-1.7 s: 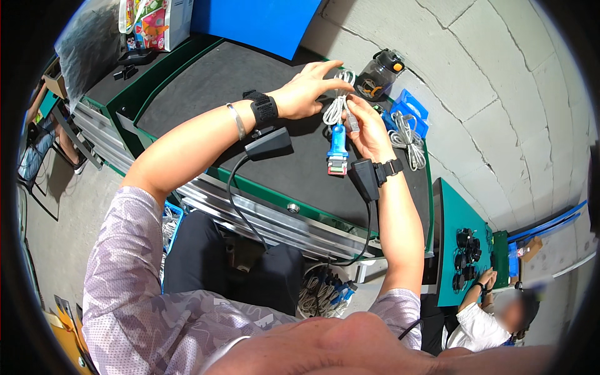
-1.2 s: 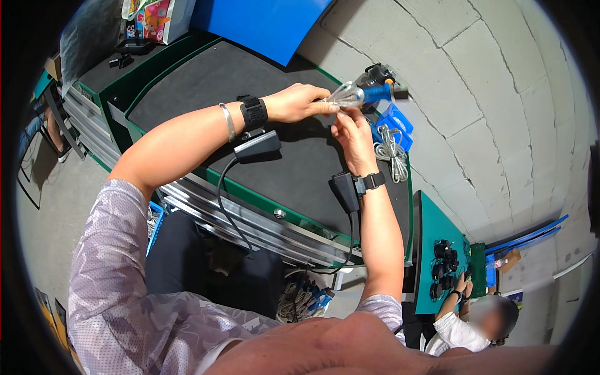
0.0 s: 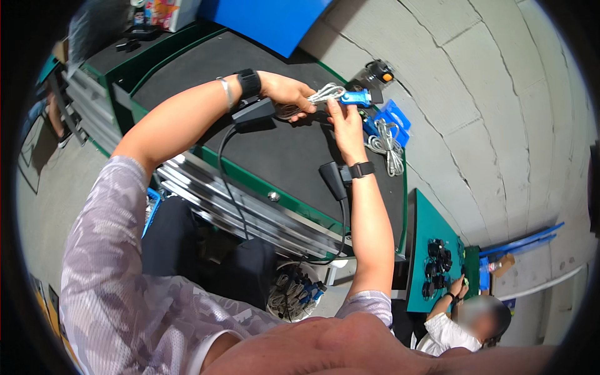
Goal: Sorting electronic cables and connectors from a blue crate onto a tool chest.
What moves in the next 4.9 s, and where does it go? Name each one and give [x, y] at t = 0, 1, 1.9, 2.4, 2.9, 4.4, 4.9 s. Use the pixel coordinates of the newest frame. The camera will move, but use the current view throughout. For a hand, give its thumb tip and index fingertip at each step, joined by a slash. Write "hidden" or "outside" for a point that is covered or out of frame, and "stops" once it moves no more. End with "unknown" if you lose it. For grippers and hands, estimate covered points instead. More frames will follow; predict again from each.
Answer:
coiled silver cable with blue connector: [326, 96] [100, 242] hidden hidden hidden hidden hidden
blue plastic crate of cables: [151, 208] [151, 208] [116, 230] [122, 227] [120, 224] [130, 242] [130, 242]
left hand: [315, 110]/[308, 114] [106, 247]/[108, 249] [129, 272]/[131, 272] [126, 257]/[129, 256] [124, 251]/[126, 250] unknown
right hand: [331, 102]/[334, 97] [334, 109]/[329, 104] [339, 113]/[332, 105] [361, 263]/[348, 238] outside [263, 366]/[265, 364] [292, 295]/[294, 295]

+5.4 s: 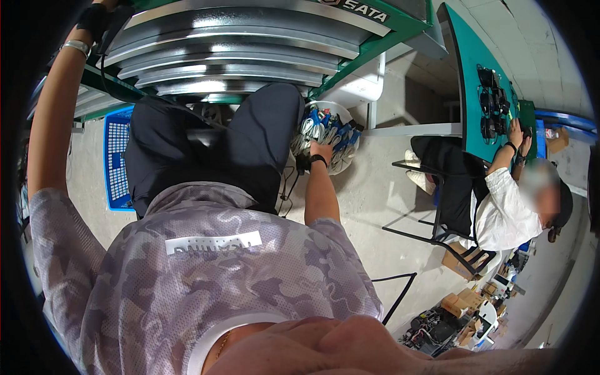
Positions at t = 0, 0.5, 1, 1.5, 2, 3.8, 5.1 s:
bunch of silver cables with blue connectors: [319, 131] [327, 134] [347, 126] [490, 131] outside hidden outside
right hand: [313, 143]/[329, 148] [318, 147]/[332, 148] [345, 137]/[346, 134] [478, 160]/[483, 139] outside unknown

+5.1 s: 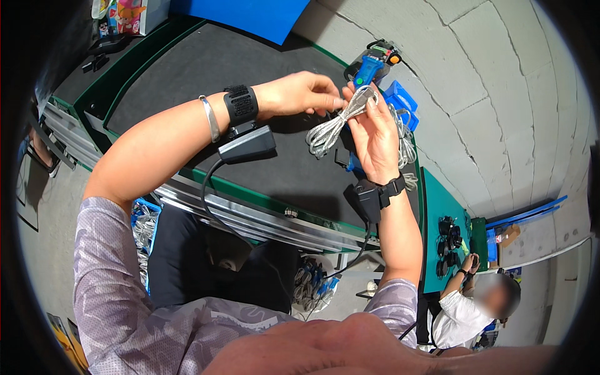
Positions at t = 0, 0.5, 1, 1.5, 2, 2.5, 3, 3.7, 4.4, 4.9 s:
coiled silver cable with blue connector: [347, 111] [345, 112] [352, 102] [347, 99] [347, 99] [367, 90] [372, 89] [370, 91] [365, 93] [346, 103]
small green terminal adapter board: [379, 50] [362, 44] [330, 52] [314, 43] [314, 47] [341, 45] [339, 38] [331, 44] [324, 49] hidden
left hand: [341, 103]/[336, 106] [320, 145]/[324, 131] [342, 95]/[333, 103] [349, 65]/[328, 100] [346, 69]/[337, 100] [343, 83]/[347, 97] [343, 96]/[352, 102] [343, 95]/[349, 98] [343, 91]/[348, 93] [343, 74]/[326, 93]
right hand: [373, 100]/[365, 83] [365, 102]/[362, 81] [359, 101]/[344, 93] [349, 106]/[338, 96] [347, 108]/[339, 96] [364, 102]/[357, 95] [369, 103]/[363, 94] [372, 100]/[358, 93] [368, 100]/[356, 96] [354, 103]/[335, 104]

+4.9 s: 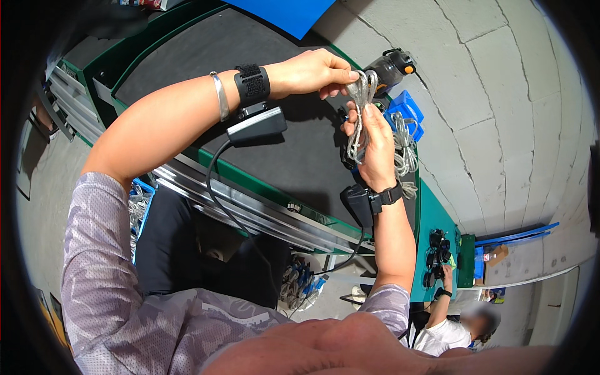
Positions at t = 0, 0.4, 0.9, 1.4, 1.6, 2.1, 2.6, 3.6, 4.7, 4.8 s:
coiled silver cable with blue connector: [360, 105] [363, 105] [363, 103] [373, 101] [360, 101] [342, 126] [343, 95] [312, 117] [300, 79] [318, 81]
small green terminal adapter board: hidden hidden hidden [338, 36] [364, 32] [391, 88] [388, 100] [341, 123] [390, 106] [383, 109]
left hand: [361, 76]/[342, 93] [359, 75]/[346, 93] [360, 75]/[347, 94] [362, 82]/[354, 95] [364, 87]/[354, 97] [354, 117]/[342, 131] [350, 86]/[346, 71] [326, 134]/[321, 116] [316, 92]/[320, 76] [329, 96]/[338, 83]
right hand: [368, 106]/[349, 104] [372, 106]/[353, 103] [371, 106]/[351, 103] [389, 104]/[363, 98] [370, 105]/[339, 101] [403, 104]/[381, 82] [382, 104]/[381, 87] [329, 137]/[339, 117] [383, 114]/[389, 97] [376, 121]/[380, 98]

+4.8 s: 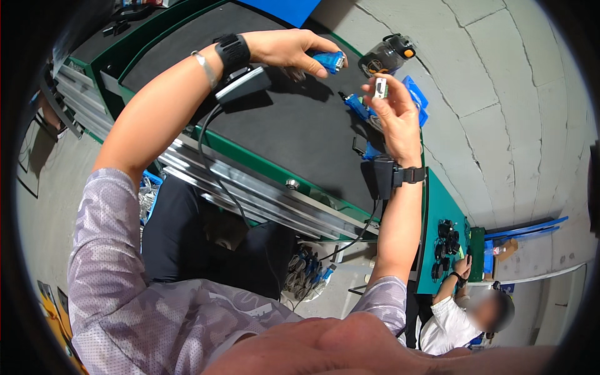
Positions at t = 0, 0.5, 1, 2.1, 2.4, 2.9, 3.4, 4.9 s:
coiled silver cable with blue connector: [315, 64] [321, 85] [319, 85] [321, 88] [321, 88] [326, 89] [328, 86] [332, 76]
small green terminal adapter board: [381, 88] [366, 90] [360, 95] [359, 94] [360, 95] [355, 97] [361, 92] [373, 96]
left hand: [325, 76]/[336, 65] [332, 99]/[343, 92] [331, 102]/[342, 98] [330, 103]/[336, 85] [328, 102]/[337, 84] [328, 102]/[332, 89] [330, 101]/[337, 85] [335, 83]/[321, 78]
right hand: [374, 99]/[377, 77] [366, 97]/[362, 76] [353, 107]/[354, 83] [346, 106]/[354, 81] [345, 106]/[354, 84] [341, 108]/[351, 86] [347, 100]/[358, 79] [386, 88]/[360, 100]

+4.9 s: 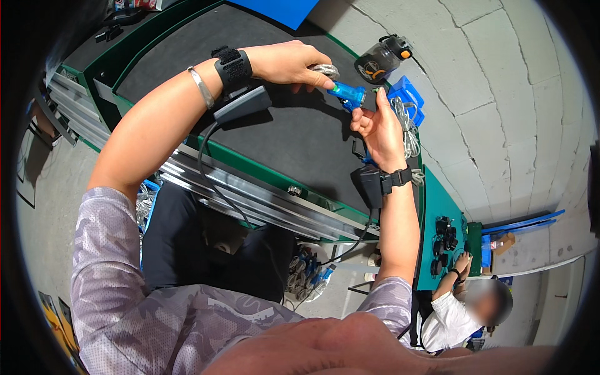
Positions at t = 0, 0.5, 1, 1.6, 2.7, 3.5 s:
coiled silver cable with blue connector: [331, 80] [331, 79] [330, 77] [331, 80] [334, 83] [333, 94]
left hand: [334, 87]/[320, 82] [339, 83]/[316, 84] [330, 84]/[309, 84] [331, 87]/[308, 86] [327, 103]/[319, 87] [320, 107]/[317, 94]
right hand: [385, 91]/[359, 103] [370, 93]/[357, 100] [381, 90]/[360, 101] [393, 90]/[361, 100] [390, 90]/[369, 82] [382, 93]/[373, 80]

